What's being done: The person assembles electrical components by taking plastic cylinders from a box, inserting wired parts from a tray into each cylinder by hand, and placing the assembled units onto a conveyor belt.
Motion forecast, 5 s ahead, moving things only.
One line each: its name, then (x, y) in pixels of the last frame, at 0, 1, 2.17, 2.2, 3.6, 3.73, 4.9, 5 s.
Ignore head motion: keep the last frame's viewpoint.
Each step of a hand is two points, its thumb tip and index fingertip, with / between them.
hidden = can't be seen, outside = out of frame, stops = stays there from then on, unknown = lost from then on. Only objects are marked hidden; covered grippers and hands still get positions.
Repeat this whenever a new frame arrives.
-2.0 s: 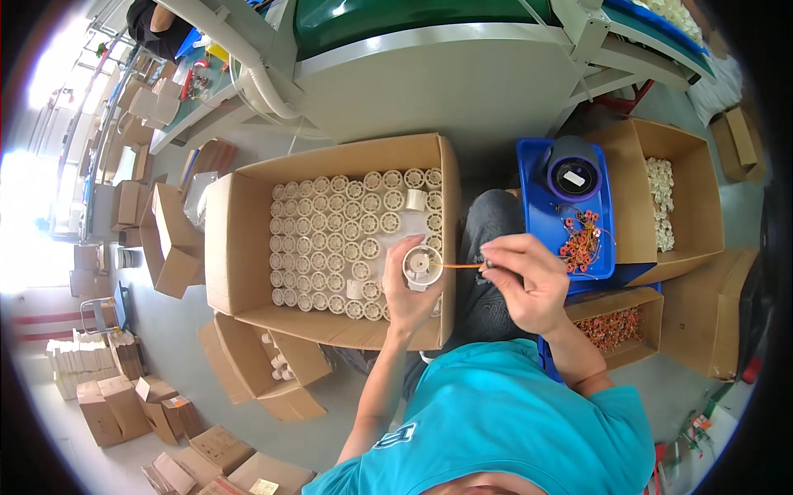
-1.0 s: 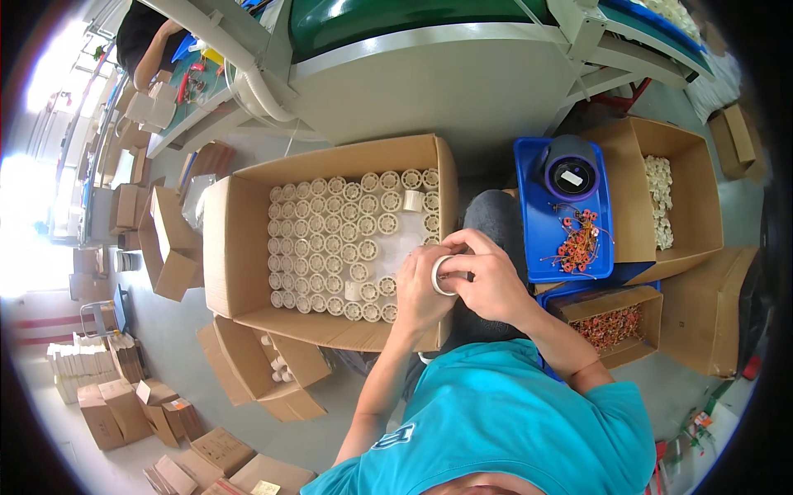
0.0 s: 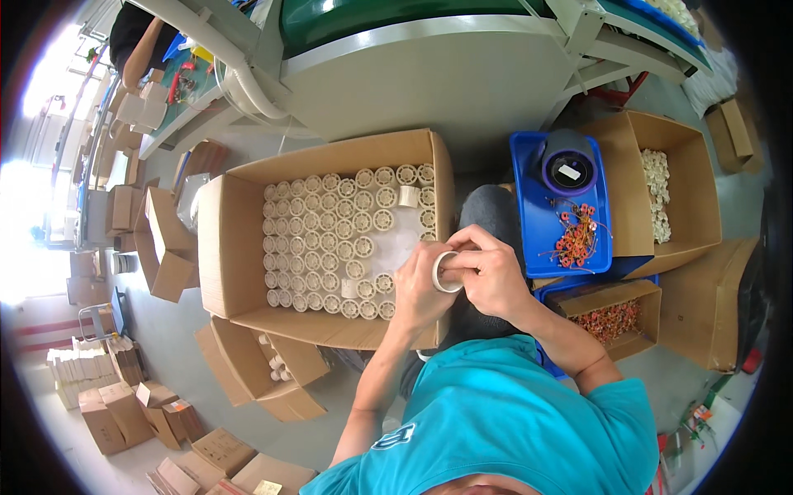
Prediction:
white plastic cylinder: (446, 272) (454, 281) outside outside stops
white plastic cylinder: (383, 220) (383, 220) (383, 220) (383, 220) (378, 203) (361, 201) (467, 296) (454, 295)
small red wired part: hidden hidden hidden hidden (580, 217) (581, 217) (500, 255) (477, 263)
left hand: (456, 267)/(448, 249) (455, 276)/(453, 254) outside outside (386, 212)/(373, 194) (367, 201)/(357, 189) (477, 318)/(474, 278) (470, 326)/(469, 284)
right hand: (447, 276)/(442, 268) (455, 280)/(448, 276) (563, 234)/(565, 221) (568, 235)/(570, 223) (577, 225)/(581, 214) (581, 222)/(584, 214) (511, 255)/(501, 243) (484, 266)/(473, 254)

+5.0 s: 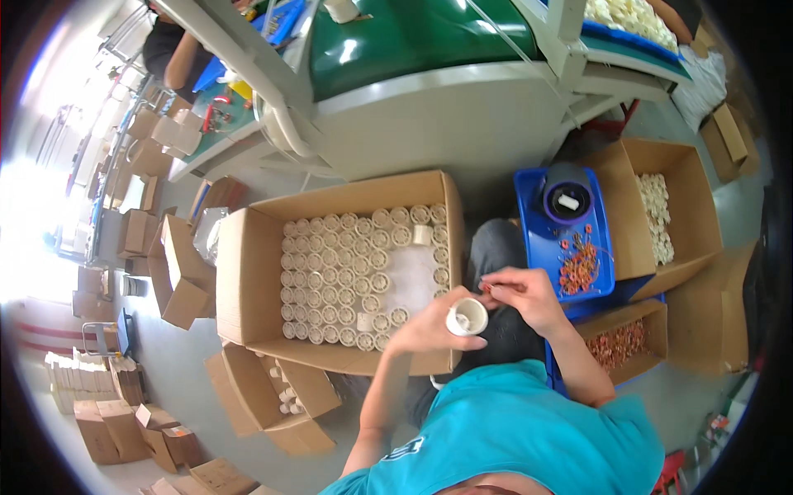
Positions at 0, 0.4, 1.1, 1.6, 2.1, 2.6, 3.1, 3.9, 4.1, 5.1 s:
white plastic cylinder: (467, 318) (440, 309) (433, 295) (445, 301) (449, 297) (450, 301) (451, 296) (450, 259) (391, 112) (342, 11)
small red wired part: (487, 288) (486, 279) (473, 294) (477, 283) (452, 298) (448, 302) hidden hidden hidden hidden
left hand: (483, 347)/(481, 308) (461, 315)/(441, 285) (453, 287)/(425, 270) (461, 290)/(439, 276) (459, 298)/(450, 275) (457, 299)/(451, 278) (454, 299)/(449, 277) (455, 272)/(444, 241) (411, 129)/(377, 92) (392, 279)/(391, 259)
right hand: (494, 291)/(483, 280) (492, 284)/(488, 270) (476, 305)/(472, 287) (478, 292)/(486, 278) (451, 305)/(448, 293) (453, 305)/(449, 296) (452, 301)/(445, 294) (468, 280)/(464, 265) (517, 260)/(517, 241) (581, 242)/(585, 233)

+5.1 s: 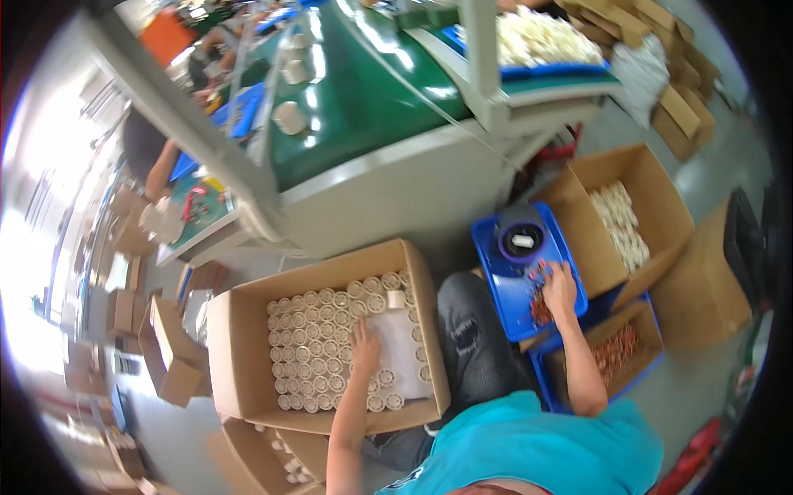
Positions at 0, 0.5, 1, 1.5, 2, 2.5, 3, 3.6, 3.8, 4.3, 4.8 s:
white plastic cylinder: (360, 336) (358, 333) (361, 331) (416, 341) (436, 342) (449, 360) (446, 377) (419, 344) (419, 349) (419, 351) (433, 344)
small red wired part: hidden hidden hidden (538, 268) (576, 262) (491, 315) (477, 338) (463, 339) (462, 338) (455, 337) (436, 343)
left hand: (376, 345)/(372, 326) (367, 353)/(364, 342) (373, 349)/(362, 331) (415, 359)/(418, 324) (459, 355)/(448, 323) (466, 373)/(456, 348) (461, 397)/(457, 369) (439, 334)/(411, 321) (434, 335)/(407, 326) (433, 335)/(407, 328) (446, 337)/(431, 322)
right hand: (548, 276)/(550, 266) (518, 245)/(519, 208) (522, 241)/(528, 208) (541, 264)/(543, 258) (574, 264)/(575, 257) (490, 323)/(485, 313) (477, 343)/(471, 332) (466, 342)/(463, 327) (465, 343)/(464, 328) (459, 342)/(458, 326) (438, 350)/(433, 340)

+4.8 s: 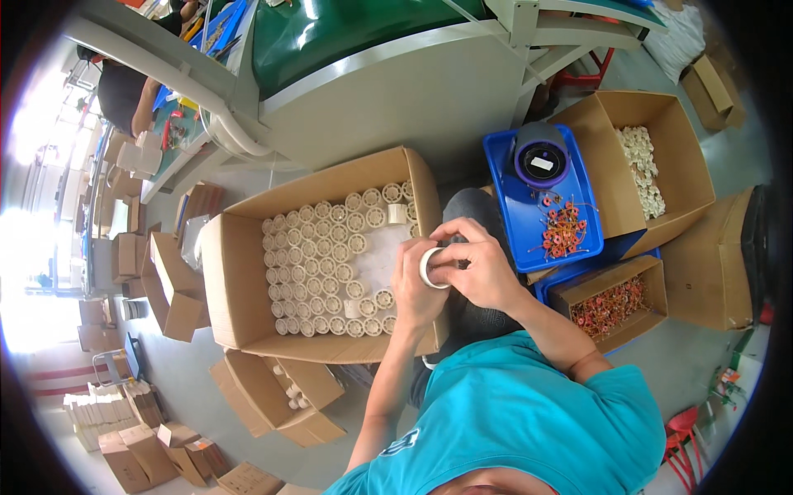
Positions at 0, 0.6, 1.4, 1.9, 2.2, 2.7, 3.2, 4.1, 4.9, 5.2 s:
white plastic cylinder: (434, 267) (440, 269) (444, 269) (448, 264) (422, 212) (283, 18) (267, 24) (268, 12) stops
white plastic cylinder: (357, 244) (357, 244) (357, 244) (357, 244) (357, 244) (357, 244) (357, 244) (355, 244) (387, 269) (429, 297)
small red wired part: hidden hidden hidden hidden hidden hidden hidden (585, 208) (472, 245) (464, 263)
left hand: (449, 260)/(432, 242) (451, 267)/(437, 245) (448, 268)/(438, 246) (448, 264)/(438, 242) (432, 224)/(405, 190) (301, 13)/(262, 19) (284, 28)/(264, 19) (375, 246)/(365, 232) (403, 279)/(388, 243) (451, 300)/(435, 272)
right hand: (439, 275)/(434, 263) (444, 272)/(439, 263) (444, 275)/(438, 266) (439, 270)/(436, 264) (451, 250)/(453, 205) (594, 466)/(756, 164) (557, 197)/(555, 187) (588, 209)/(590, 196) (476, 255)/(471, 239) (472, 270)/(459, 257)

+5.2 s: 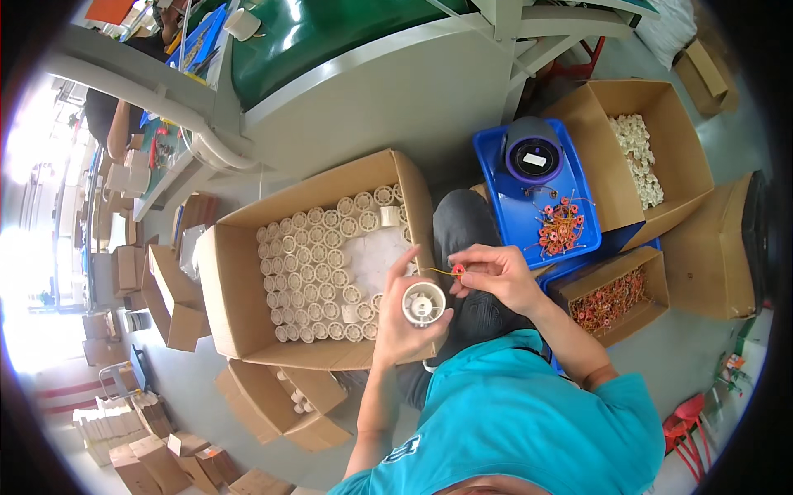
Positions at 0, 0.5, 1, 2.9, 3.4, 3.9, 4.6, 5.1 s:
white plastic cylinder: (423, 304) (399, 292) (421, 295) (449, 290) (447, 290) (304, 137) (242, 35) (242, 35)
small red wired part: (456, 269) (475, 247) (454, 287) hidden hidden hidden hidden hidden
left hand: (445, 306)/(427, 279) (417, 304)/(404, 272) (443, 295)/(416, 274) (458, 289)/(446, 268) (455, 291)/(445, 270) (333, 133)/(297, 113) (267, 55)/(225, 54) (378, 240)/(373, 214)
right hand: (465, 275)/(451, 263) (481, 248)/(480, 229) (463, 289)/(455, 276) (449, 294)/(444, 287) (447, 293)/(442, 286) (540, 207)/(542, 194) (570, 196)/(571, 186) (580, 208)/(583, 185)

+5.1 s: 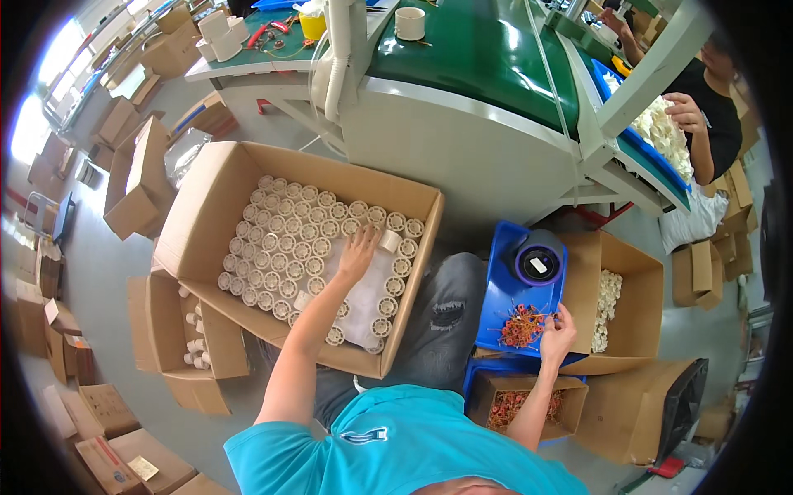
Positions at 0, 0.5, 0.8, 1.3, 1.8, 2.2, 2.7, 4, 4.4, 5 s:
white plastic cylinder: (369, 235) (376, 222) (391, 261) (411, 322) (404, 302) (408, 307) (420, 311) (422, 313) (425, 76) (383, 9)
small red wired part: (554, 317) (534, 307) (492, 298) (461, 305) (477, 322) (456, 320) (431, 312) hidden hidden hidden
left hand: (366, 252)/(379, 228) (372, 233)/(368, 214) (392, 271)/(394, 239) (428, 348)/(426, 317) (418, 306)/(411, 278) (422, 308)/(415, 279) (426, 313)/(429, 286) (429, 312)/(433, 289) (433, 90)/(410, 48) (407, 22)/(378, 3)
right hand: (549, 319)/(560, 304) (533, 312)/(542, 296) (496, 304)/(500, 289) (463, 313)/(463, 298) (483, 327)/(489, 316) (461, 327)/(463, 314) (428, 323)/(436, 306) (423, 315)/(425, 304) (486, 440)/(580, 210) (624, 341)/(665, 265)

